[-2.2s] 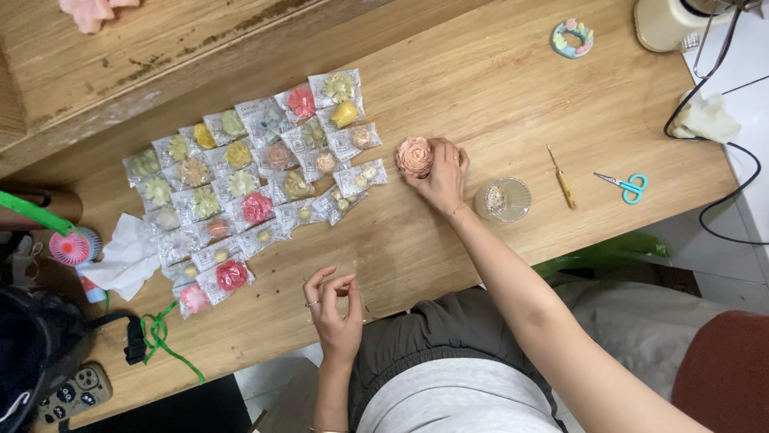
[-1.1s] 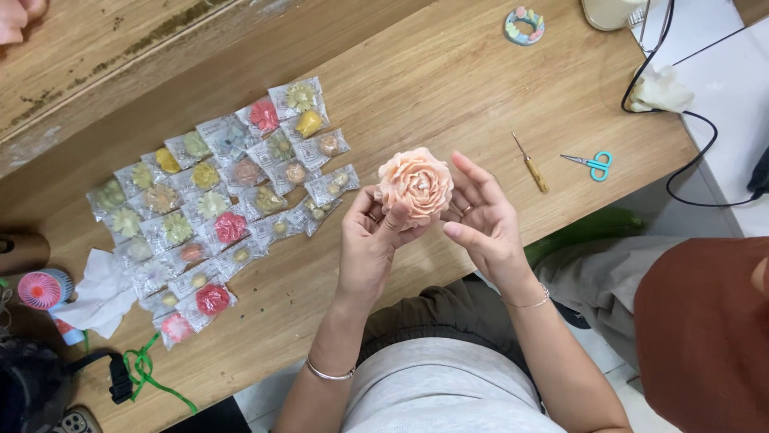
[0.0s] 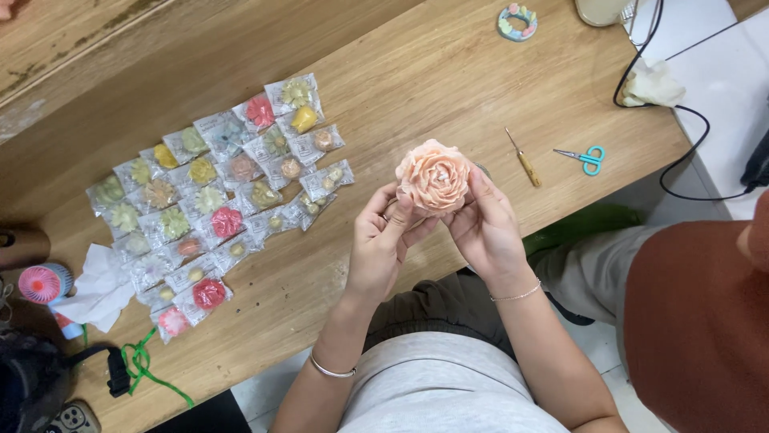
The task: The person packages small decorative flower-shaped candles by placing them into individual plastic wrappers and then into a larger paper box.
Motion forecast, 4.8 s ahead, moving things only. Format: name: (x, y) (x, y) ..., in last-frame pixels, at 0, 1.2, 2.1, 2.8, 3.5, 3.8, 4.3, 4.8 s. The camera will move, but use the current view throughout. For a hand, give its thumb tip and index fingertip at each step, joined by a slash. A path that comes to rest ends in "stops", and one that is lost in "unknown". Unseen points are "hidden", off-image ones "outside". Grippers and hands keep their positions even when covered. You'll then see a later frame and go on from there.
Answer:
large peach peony candle: (434, 177) (472, 166) (457, 144) outside outside outside outside outside
left hand: (403, 198)/(419, 183) (411, 156)/(434, 152) (448, 206)/(405, 120) (241, 49)/outside (213, 31)/outside (223, 18)/outside outside outside
right hand: (481, 172)/(452, 157) (480, 175)/(484, 156) (454, 203)/(491, 81) (239, 29)/outside (187, 12)/outside outside outside outside

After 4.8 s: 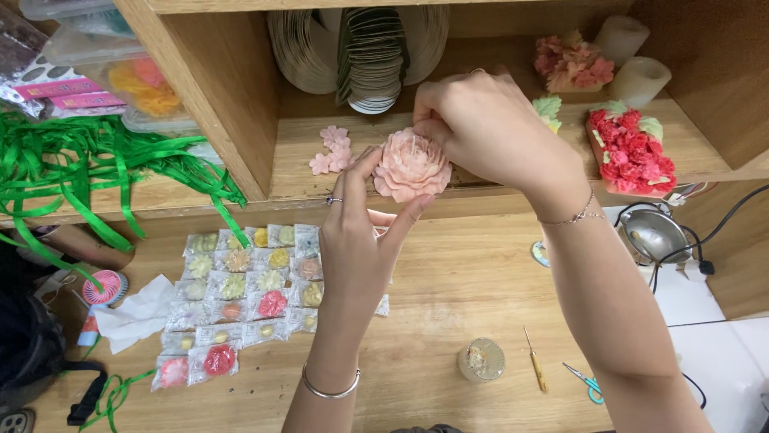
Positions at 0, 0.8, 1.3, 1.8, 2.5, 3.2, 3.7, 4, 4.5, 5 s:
large peach peony candle: (411, 166) (377, 170) stops
clear plastic wrapper with printed card: hidden hidden hidden hidden hidden hidden (120, 61) (40, 100) (171, 226) (331, 383)
flat pink box with circle-patterned top: (54, 79) (54, 79) (54, 79) (54, 79) (60, 77) (98, 45) (71, 30) (96, 53) outside hidden
left hand: (428, 198)/(376, 151) (398, 249)/(331, 203) (390, 389)/(373, 367) (295, 399)/(294, 365) (25, 128)/(7, 106) (69, 74)/(70, 52) (71, 78)/(36, 39) (85, 93)/(70, 73) outside (322, 338)/(322, 348)
right hand: (424, 129)/(433, 126) (522, 334)/(522, 330) (497, 351)/(498, 352) (382, 387)/(372, 360) (76, 134)/(46, 124) (164, 112)/(152, 108) (138, 106)/(130, 99) (68, 100)/(64, 92) (212, 234)/(232, 196) (375, 322)/(374, 332)

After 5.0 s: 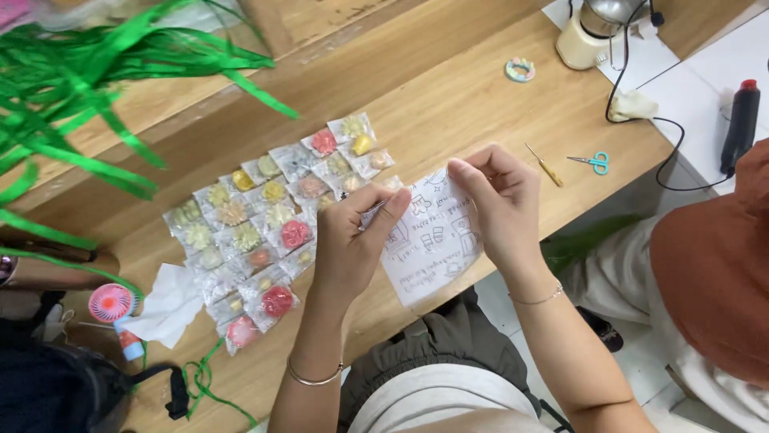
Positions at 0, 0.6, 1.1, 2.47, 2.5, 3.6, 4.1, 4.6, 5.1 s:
blue ring candle with pastel flowers: (519, 70) (519, 70) (519, 70) (519, 70) (519, 70) (521, 77) (575, 70) (599, 98) (595, 111)
clear plastic wrapper with printed card: (430, 236) (496, 177) (512, 209) (559, 178) (560, 182) (504, 195) (514, 149) (569, 123) (568, 150)
left hand: (409, 196)/(407, 209) (471, 160)/(469, 169) (516, 211)/(493, 201) (559, 159)/(537, 120) (563, 160)/(550, 120) (480, 173)/(472, 173) (492, 149)/(501, 141) (577, 117)/(561, 100) (556, 123)/(553, 116)
right hand: (450, 165)/(449, 176) (511, 195)/(495, 173) (529, 207)/(517, 197) (552, 166)/(550, 162) (551, 168)/(548, 164) (511, 106)/(527, 68) (563, 101)/(569, 64) (577, 139)/(585, 88) (580, 152)/(581, 97)

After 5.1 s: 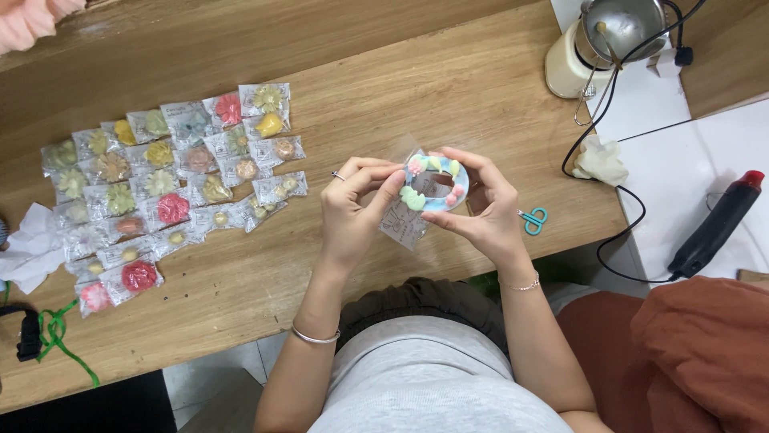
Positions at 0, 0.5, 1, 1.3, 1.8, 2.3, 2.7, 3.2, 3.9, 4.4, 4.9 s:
blue ring candle with pastel flowers: (434, 182) (489, 179) (474, 174) (446, 180) (434, 160) (436, 149) (422, 159) (425, 148) (433, 139) (415, 187) (382, 219)
clear plastic wrapper with printed card: (405, 214) (393, 201) (372, 215) (381, 215) (367, 215) (372, 211) (355, 206) (356, 198) (369, 207) (374, 203) (394, 265)
left hand: (401, 178)/(403, 166) (355, 193)/(360, 175) (342, 206)/(344, 190) (344, 207)/(348, 189) (339, 209)/(344, 193) (339, 214)/(344, 191) (323, 217)/(319, 192) (345, 203)/(339, 189) (337, 217)/(340, 192) (357, 204)/(351, 196) (379, 242)/(366, 223)
right hand: (424, 217)/(446, 150) (552, 195)/(487, 141) (533, 165)/(466, 135) (485, 196)/(446, 136) (413, 187)/(452, 121) (410, 187)/(477, 105) (470, 157)/(427, 133) (460, 151)/(403, 162) (462, 144)/(407, 151) (446, 189)/(417, 171) (404, 233)/(404, 184)

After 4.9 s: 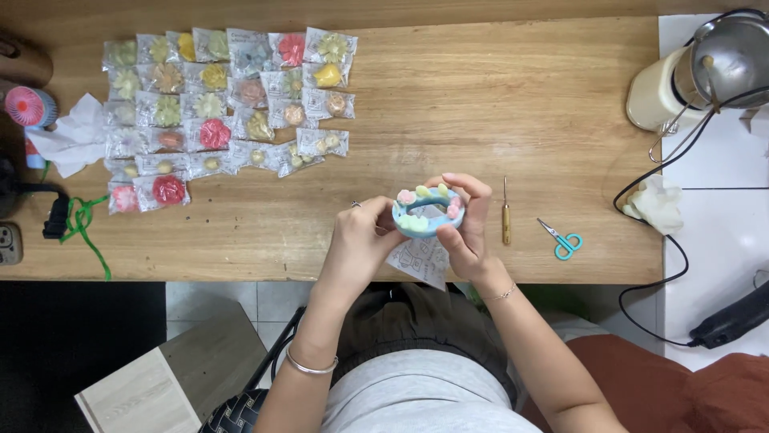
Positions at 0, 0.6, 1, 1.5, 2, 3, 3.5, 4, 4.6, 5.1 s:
blue ring candle with pastel flowers: (428, 210) (424, 220) (405, 225) (388, 205) (369, 196) (367, 193) (370, 185) (382, 197) (367, 196) (372, 201)
clear plastic wrapper with printed card: (419, 256) (411, 269) (395, 265) (382, 193) (351, 172) (362, 172) (374, 179) (384, 193) (366, 192) (371, 196)
left hand: (410, 230)/(401, 208) (391, 216)/(404, 205) (389, 215)/(401, 201) (366, 184)/(370, 167) (356, 180)/(363, 171) (358, 196)/(366, 180) (378, 227)/(391, 203) (317, 154)/(332, 143) (333, 164)/(343, 167) (336, 164)/(346, 170)
right hand: (440, 228)/(451, 177) (450, 221)/(438, 179) (421, 228)/(416, 184) (376, 230)/(409, 171) (358, 223)/(370, 171) (367, 217)/(393, 174) (398, 213)/(430, 188) (415, 214)/(423, 193) (399, 203)/(407, 181) (402, 206)/(406, 192)

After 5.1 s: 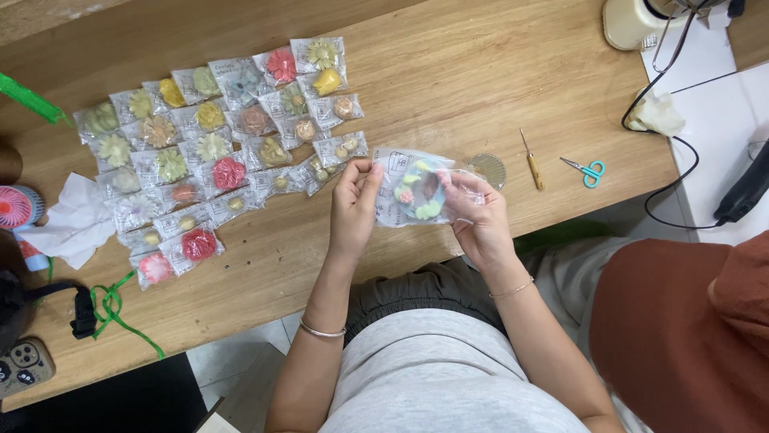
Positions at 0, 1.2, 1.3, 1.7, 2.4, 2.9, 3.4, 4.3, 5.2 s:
blue ring candle with pastel flowers: (419, 194) (410, 192) (408, 191) (401, 189) (422, 226) (455, 218) (457, 209) (479, 212) (294, 269)
clear plastic wrapper with printed card: (417, 189) (424, 189) (424, 188) (411, 182) (425, 216) (456, 205) (456, 202) (475, 203) (290, 265)
left hand: (377, 167)/(385, 172) (423, 183)/(419, 175) (424, 183)/(416, 175) (401, 174)/(403, 172) (359, 189)/(403, 176) (434, 196)/(447, 193) (423, 190)/(437, 185) (489, 230)/(439, 182) (289, 285)/(261, 258)
right hand: (450, 190)/(448, 176) (483, 204)/(460, 177) (452, 217)/(453, 180) (451, 207)/(447, 193) (482, 192)/(484, 180) (507, 175)/(517, 149) (486, 185)/(483, 182) (489, 171)/(501, 174) (314, 239)/(322, 228)

